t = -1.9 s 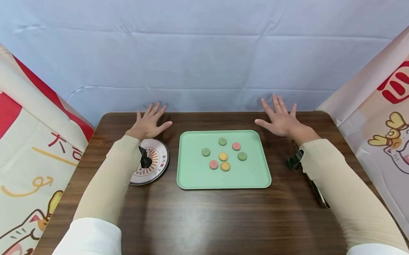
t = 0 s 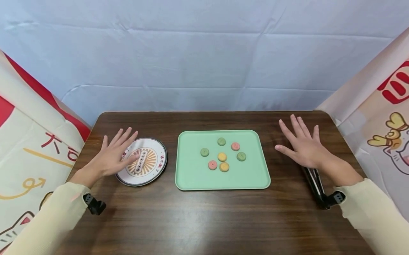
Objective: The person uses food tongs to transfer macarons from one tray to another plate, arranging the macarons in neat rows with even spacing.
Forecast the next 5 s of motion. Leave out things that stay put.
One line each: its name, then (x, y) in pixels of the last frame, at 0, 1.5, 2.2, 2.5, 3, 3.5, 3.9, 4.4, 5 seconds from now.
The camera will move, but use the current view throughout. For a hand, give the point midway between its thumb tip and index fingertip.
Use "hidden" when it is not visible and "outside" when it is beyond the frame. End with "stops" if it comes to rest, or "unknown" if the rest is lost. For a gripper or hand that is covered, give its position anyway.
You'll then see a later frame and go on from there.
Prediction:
metal food tongs: (311, 175) (311, 175) (310, 170) (311, 170) (312, 170) (313, 167) (314, 163) (312, 160) (304, 156)
right hand: (283, 133) (313, 159) (314, 167) (315, 168) (316, 171) (318, 168) (318, 164) (315, 161) (304, 155)

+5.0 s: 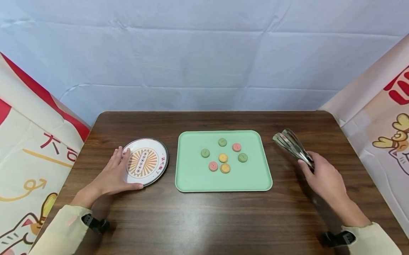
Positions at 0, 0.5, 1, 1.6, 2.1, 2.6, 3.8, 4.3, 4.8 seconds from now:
metal food tongs: (307, 158) (300, 156) (292, 154) (283, 155) (280, 162) (279, 164) (274, 164) stops
right hand: (307, 157) (302, 155) (292, 152) (282, 154) (277, 162) (275, 164) (270, 164) stops

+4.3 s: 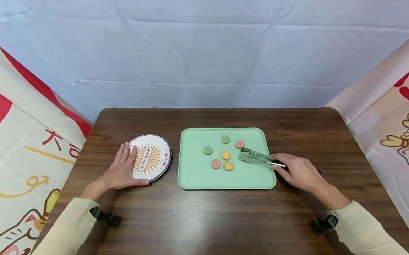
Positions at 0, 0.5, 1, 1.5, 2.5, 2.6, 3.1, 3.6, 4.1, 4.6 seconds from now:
metal food tongs: (278, 163) (278, 163) (277, 162) (274, 157) (262, 152) (261, 152) (255, 149) (247, 148) (243, 147) (235, 146)
green macaron: (246, 154) (246, 155) (244, 154) (241, 149) (230, 146) (228, 145) (222, 144) (214, 144) (211, 143) (203, 143)
right hand: (274, 163) (274, 163) (273, 163) (271, 158) (260, 153) (259, 153) (252, 150) (244, 149) (241, 148) (232, 148)

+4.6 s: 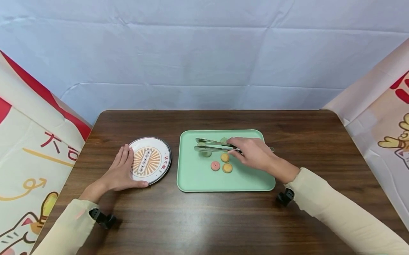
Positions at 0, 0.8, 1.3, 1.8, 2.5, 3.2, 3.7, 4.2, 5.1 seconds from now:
metal food tongs: (234, 148) (217, 146) (205, 145) (197, 144) (182, 145) (173, 145) (170, 145) (168, 144) (163, 145)
green macaron: (202, 145) (185, 144) (175, 144) (168, 143) (155, 144) (148, 145) (147, 145) (146, 144) (140, 146)
right hand: (231, 149) (215, 148) (205, 148) (198, 147) (184, 148) (175, 147) (171, 147) (169, 145) (163, 145)

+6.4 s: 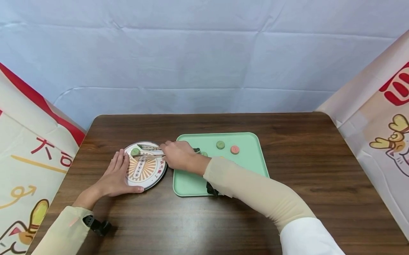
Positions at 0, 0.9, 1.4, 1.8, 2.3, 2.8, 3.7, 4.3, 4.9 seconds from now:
metal food tongs: (166, 151) (173, 149) (175, 148) (176, 147) (180, 147) (183, 147) (193, 147) (201, 145) (213, 144)
right hand: (167, 153) (175, 152) (175, 149) (177, 149) (180, 147) (182, 148) (192, 147) (200, 146) (212, 144)

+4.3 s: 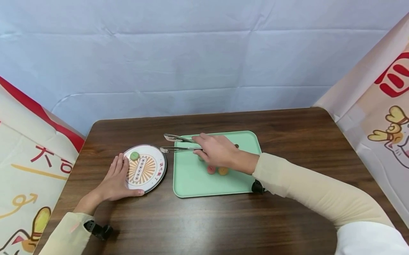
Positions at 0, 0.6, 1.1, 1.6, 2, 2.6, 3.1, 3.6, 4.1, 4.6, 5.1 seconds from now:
metal food tongs: (199, 145) (211, 144) (222, 145) (230, 147) (235, 148) (241, 149) (246, 150) (253, 151) (259, 154) (265, 156) (266, 157)
right hand: (198, 146) (210, 144) (219, 145) (227, 147) (231, 147) (238, 148) (243, 149) (249, 151) (256, 152) (262, 154) unknown

